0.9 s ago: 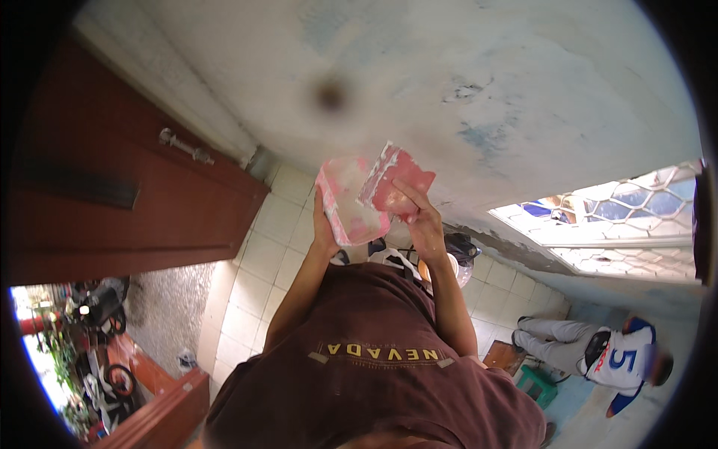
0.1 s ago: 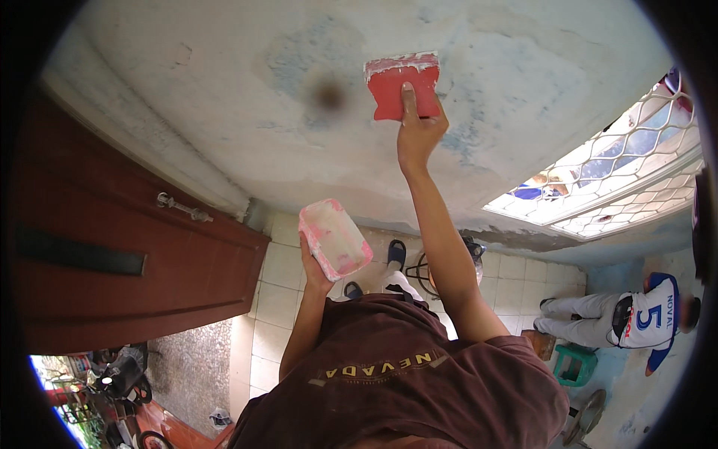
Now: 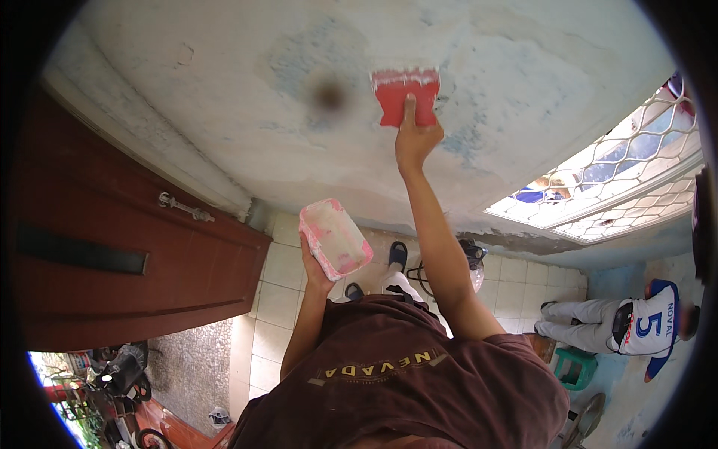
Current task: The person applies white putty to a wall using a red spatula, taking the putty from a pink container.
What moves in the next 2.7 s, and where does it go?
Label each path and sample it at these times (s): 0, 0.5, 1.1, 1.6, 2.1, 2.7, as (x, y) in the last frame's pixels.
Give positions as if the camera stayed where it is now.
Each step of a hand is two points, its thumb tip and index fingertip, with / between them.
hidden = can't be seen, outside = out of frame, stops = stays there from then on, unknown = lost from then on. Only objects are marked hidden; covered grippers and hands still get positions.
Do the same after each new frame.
red spatula: (405, 97) (404, 118) (408, 138) (500, 83) (400, 110) (414, 77)
pink putty container: (335, 239) (330, 238) (325, 234) (334, 225) (325, 226) (322, 227)
left hand: (301, 233)/(327, 219) (296, 233)/(322, 218) (292, 229)/(317, 213) (300, 218)/(325, 204) (292, 221)/(315, 208) (287, 222)/(312, 208)
right hand: (410, 98)/(406, 106) (407, 124)/(405, 134) (412, 145)/(416, 148) (502, 86)/(509, 77) (392, 130)/(388, 100) (406, 100)/(403, 66)

